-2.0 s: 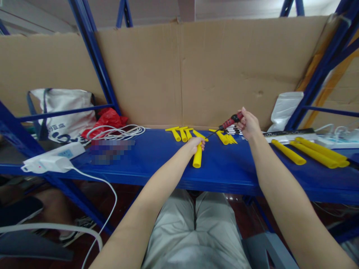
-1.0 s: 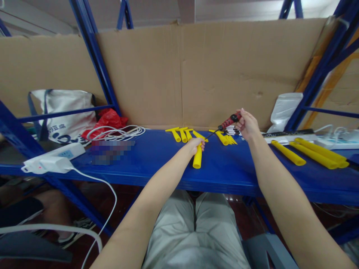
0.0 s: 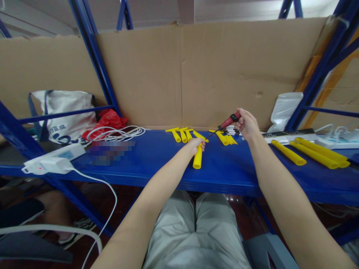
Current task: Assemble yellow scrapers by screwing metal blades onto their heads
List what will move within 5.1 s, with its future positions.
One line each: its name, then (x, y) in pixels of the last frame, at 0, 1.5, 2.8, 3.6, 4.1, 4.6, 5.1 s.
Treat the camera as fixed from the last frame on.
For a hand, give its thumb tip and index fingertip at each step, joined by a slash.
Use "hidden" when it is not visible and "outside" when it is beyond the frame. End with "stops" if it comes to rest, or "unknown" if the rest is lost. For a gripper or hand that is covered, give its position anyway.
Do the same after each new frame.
red and black screwdriver: (227, 123) (228, 122) (217, 131) (216, 147) stops
yellow T-shaped scraper: (199, 152) (200, 152) (199, 151) (200, 149) (200, 148) (206, 143) (207, 141)
left hand: (204, 142)/(205, 140) (205, 142)/(206, 140) (203, 138)/(205, 137) (203, 139)/(203, 135) (205, 141)/(208, 130) (208, 149)/(218, 143) (207, 146)/(215, 140)
right hand: (238, 108)/(237, 110) (238, 108)/(243, 113) (224, 123)/(229, 125) (225, 150)/(227, 149) unknown

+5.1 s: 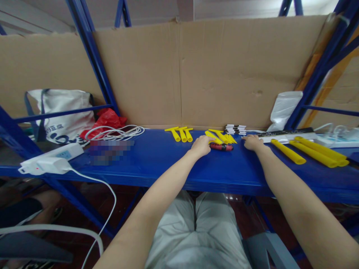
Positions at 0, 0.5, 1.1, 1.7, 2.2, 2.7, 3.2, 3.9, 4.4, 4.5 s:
left hand: (206, 145)/(215, 139) (207, 144)/(216, 138) (211, 143)/(220, 139) (211, 144)/(220, 138) (209, 142)/(217, 136) (207, 146)/(220, 136) (207, 139)/(211, 123) (211, 140)/(206, 127) (213, 142)/(209, 128) (213, 142)/(210, 129)
right hand: (245, 142)/(241, 138) (239, 143)/(238, 145) (221, 138)/(221, 140) (220, 138)/(221, 138) (222, 138)/(222, 140) (223, 136)/(223, 138) (243, 132)/(240, 132) (249, 141)/(246, 139) (245, 139)/(246, 140) (243, 139)/(244, 140)

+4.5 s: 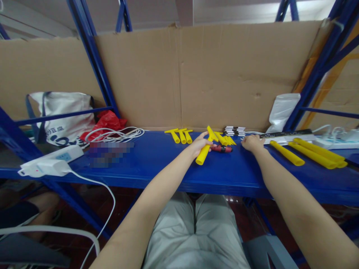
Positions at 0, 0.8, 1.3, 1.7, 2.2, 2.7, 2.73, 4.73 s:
right hand: (242, 141)/(244, 141) (242, 145)/(240, 143) (248, 142)/(245, 142) (243, 145)/(242, 146) (240, 144)/(239, 142) (221, 131)/(220, 129) (220, 131)/(219, 129) unknown

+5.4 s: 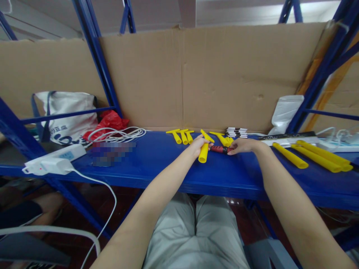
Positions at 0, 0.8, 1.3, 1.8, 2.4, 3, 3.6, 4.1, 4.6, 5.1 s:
red and black screwdriver: (218, 149) (228, 132) (237, 125) (234, 124) stops
left hand: (210, 143)/(206, 133) (209, 143)/(207, 136) (208, 146)/(206, 136) (211, 147)/(210, 138) stops
right hand: (227, 154)/(232, 153) (236, 119)/(240, 125) (252, 112)/(249, 115) (249, 112)/(251, 119) (248, 112)/(252, 119) (248, 112)/(252, 119) (247, 114)/(249, 119) (245, 113)/(247, 117) (246, 112)/(250, 119) (248, 111)/(247, 118)

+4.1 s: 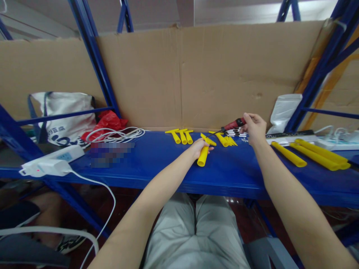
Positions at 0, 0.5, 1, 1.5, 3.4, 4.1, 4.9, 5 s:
left hand: (209, 146)/(209, 138) (209, 147)/(209, 138) (209, 147)/(207, 137) (209, 146)/(208, 138) (207, 143)/(205, 133) stops
right hand: (243, 112)/(245, 116) (245, 111)/(248, 118) (246, 110)/(245, 117) (245, 111)/(250, 121) (248, 111)/(247, 120) (248, 113)/(249, 123) unknown

